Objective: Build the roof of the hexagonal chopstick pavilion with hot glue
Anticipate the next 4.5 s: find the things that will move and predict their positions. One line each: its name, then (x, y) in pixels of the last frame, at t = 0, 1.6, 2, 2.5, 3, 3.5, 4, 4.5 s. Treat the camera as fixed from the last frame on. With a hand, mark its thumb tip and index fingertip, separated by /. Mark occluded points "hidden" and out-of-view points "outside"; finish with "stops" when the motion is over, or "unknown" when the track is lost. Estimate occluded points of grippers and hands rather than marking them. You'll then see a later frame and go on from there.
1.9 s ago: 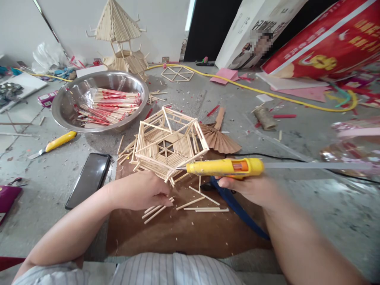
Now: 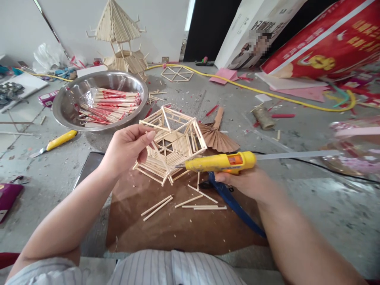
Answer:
yellow hot glue gun: (224, 162) (240, 135) (238, 141) stops
short wooden chopstick piece: (159, 155) (164, 150) (167, 152) (169, 155) (172, 154) (172, 153) (172, 150) (171, 143)
left hand: (156, 134)/(156, 137) (162, 130)/(156, 129) (166, 132)/(160, 132) (166, 132)/(160, 126) (168, 136)/(170, 139) (162, 168)/(178, 148) (163, 175)/(175, 158) (164, 181)/(175, 170)
right hand: (211, 176)/(211, 169) (236, 134)/(239, 145) (233, 128)/(236, 133) (162, 151)/(170, 146) (169, 152)/(167, 149) (168, 151)/(166, 148) (170, 151)/(167, 150) (169, 152)/(167, 153)

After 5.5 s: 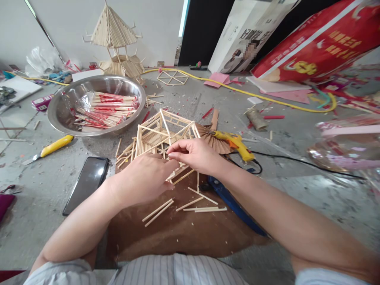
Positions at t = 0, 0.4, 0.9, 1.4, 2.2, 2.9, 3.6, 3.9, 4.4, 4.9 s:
left hand: (168, 182)/(170, 173) (171, 181)/(170, 173) (173, 178)/(171, 172) (172, 174)/(169, 173) stops

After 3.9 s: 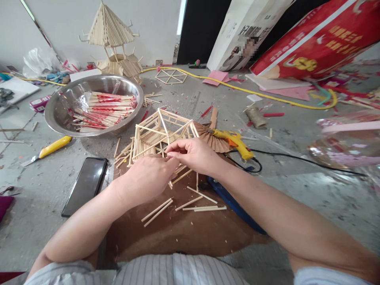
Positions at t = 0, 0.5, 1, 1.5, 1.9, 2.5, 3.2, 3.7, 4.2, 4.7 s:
left hand: (170, 174)/(168, 171) (170, 174)/(168, 172) (170, 173)/(168, 171) (170, 174)/(168, 172) (170, 174)/(168, 170) (170, 174)/(168, 171) (169, 173)/(169, 169) (171, 182)/(168, 171) stops

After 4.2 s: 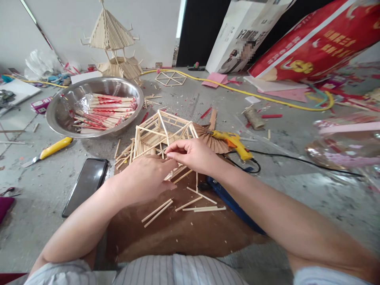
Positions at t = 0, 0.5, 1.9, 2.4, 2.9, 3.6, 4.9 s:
left hand: (171, 185)/(170, 173) (172, 185)/(173, 172) (166, 177)/(163, 177) (168, 176)/(165, 177) (168, 175)/(165, 177) (167, 177)/(165, 177) (166, 177)/(175, 172)

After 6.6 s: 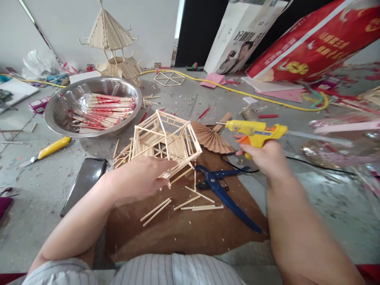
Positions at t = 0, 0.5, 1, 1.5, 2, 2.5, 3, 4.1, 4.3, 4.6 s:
yellow hot glue gun: (256, 132) (243, 160) (230, 164) (232, 165) (228, 169) (222, 173) (221, 173) (221, 176) (222, 176) (216, 180)
right hand: (237, 144)/(237, 140) (222, 175)/(223, 163) (213, 176)/(212, 165) (215, 182)/(209, 169) (208, 183)/(210, 176) (206, 187)/(211, 180) (204, 186)/(211, 179) (205, 188)/(213, 181) (205, 188)/(212, 180) (201, 191)/(207, 183)

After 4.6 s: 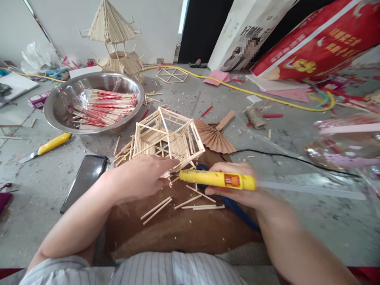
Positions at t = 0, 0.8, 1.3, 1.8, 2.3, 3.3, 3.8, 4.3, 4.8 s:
yellow hot glue gun: (220, 180) (225, 176) (261, 136) (236, 143) (240, 143) stops
right hand: (203, 190)/(209, 182) (210, 188)/(217, 180) (253, 133)/(248, 141) (238, 139)/(244, 146) (212, 155)/(207, 149) (205, 162)/(202, 144) stops

